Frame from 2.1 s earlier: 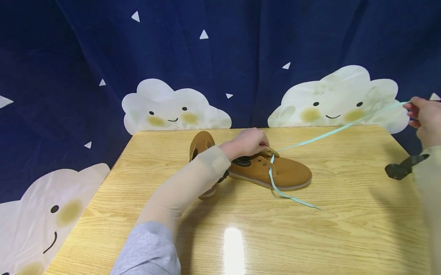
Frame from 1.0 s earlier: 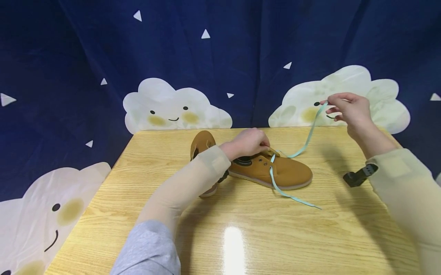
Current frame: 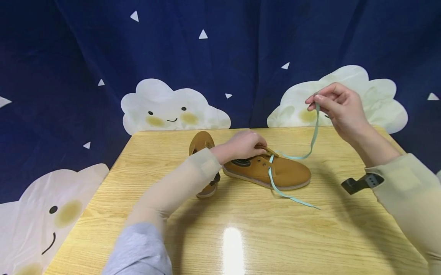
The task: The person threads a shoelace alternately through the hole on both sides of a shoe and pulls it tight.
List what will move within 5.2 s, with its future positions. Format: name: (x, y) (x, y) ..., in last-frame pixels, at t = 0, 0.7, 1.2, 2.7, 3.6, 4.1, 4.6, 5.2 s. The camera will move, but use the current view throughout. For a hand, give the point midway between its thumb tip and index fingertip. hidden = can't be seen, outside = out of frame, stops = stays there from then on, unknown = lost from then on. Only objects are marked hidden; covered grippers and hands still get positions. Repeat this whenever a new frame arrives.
mint green shoelace: (286, 157) (272, 159) (272, 159) (271, 172) (270, 175) stops
left hand: (267, 152) (262, 157) (261, 161) stops
right hand: (316, 98) (296, 118) (293, 131) (275, 168) (269, 167) (267, 164) (265, 162) (262, 161)

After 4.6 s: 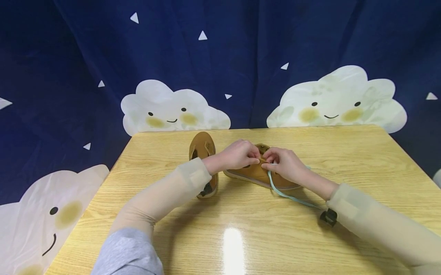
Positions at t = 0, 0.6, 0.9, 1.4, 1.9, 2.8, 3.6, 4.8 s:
right hand: (265, 162) (262, 161) (261, 161) (267, 156) (266, 157) (268, 164) (275, 175) (262, 164)

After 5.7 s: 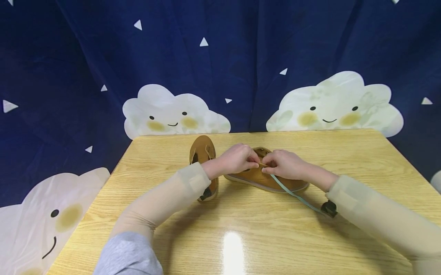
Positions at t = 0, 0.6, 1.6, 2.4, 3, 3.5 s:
mint green shoelace: (275, 178) (273, 176) (273, 174) (272, 171) (272, 170) (272, 167)
right hand: (267, 172) (266, 167) (267, 163) (276, 133) (292, 114) (307, 104)

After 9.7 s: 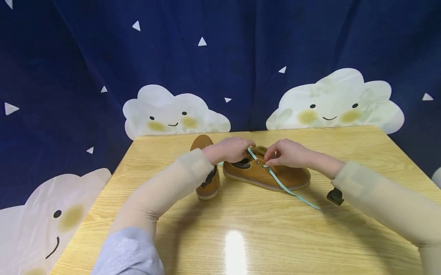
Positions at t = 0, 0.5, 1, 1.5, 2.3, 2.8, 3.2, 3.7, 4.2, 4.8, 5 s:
mint green shoelace: (267, 167) (269, 170) (259, 155) (259, 157) (276, 163) (278, 165) (278, 167) (279, 164) stops
brown leather shoe: (267, 172) (265, 172) (272, 171) (275, 170) stops
left hand: (253, 151) (244, 149) (238, 145) (224, 139) (250, 149) (255, 162) (254, 162) (258, 153) (264, 160) stops
right hand: (267, 166) (266, 168) (273, 164) (275, 164) (280, 158) (287, 174) (286, 178) (286, 174) (299, 167) (305, 155) (306, 145)

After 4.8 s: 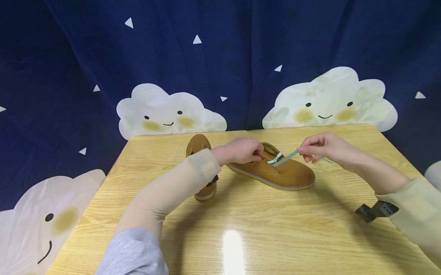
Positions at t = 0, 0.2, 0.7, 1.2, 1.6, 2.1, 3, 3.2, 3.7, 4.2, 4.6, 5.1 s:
left hand: (260, 159) (260, 159) (260, 159) (265, 152) (269, 142) (269, 145) (269, 144) (269, 144) (269, 144) (270, 143) (266, 144) (268, 153)
right hand: (301, 154) (302, 144) (305, 127) (303, 119) (299, 123) (297, 124) (284, 142) (283, 141) (280, 143) (277, 147) stops

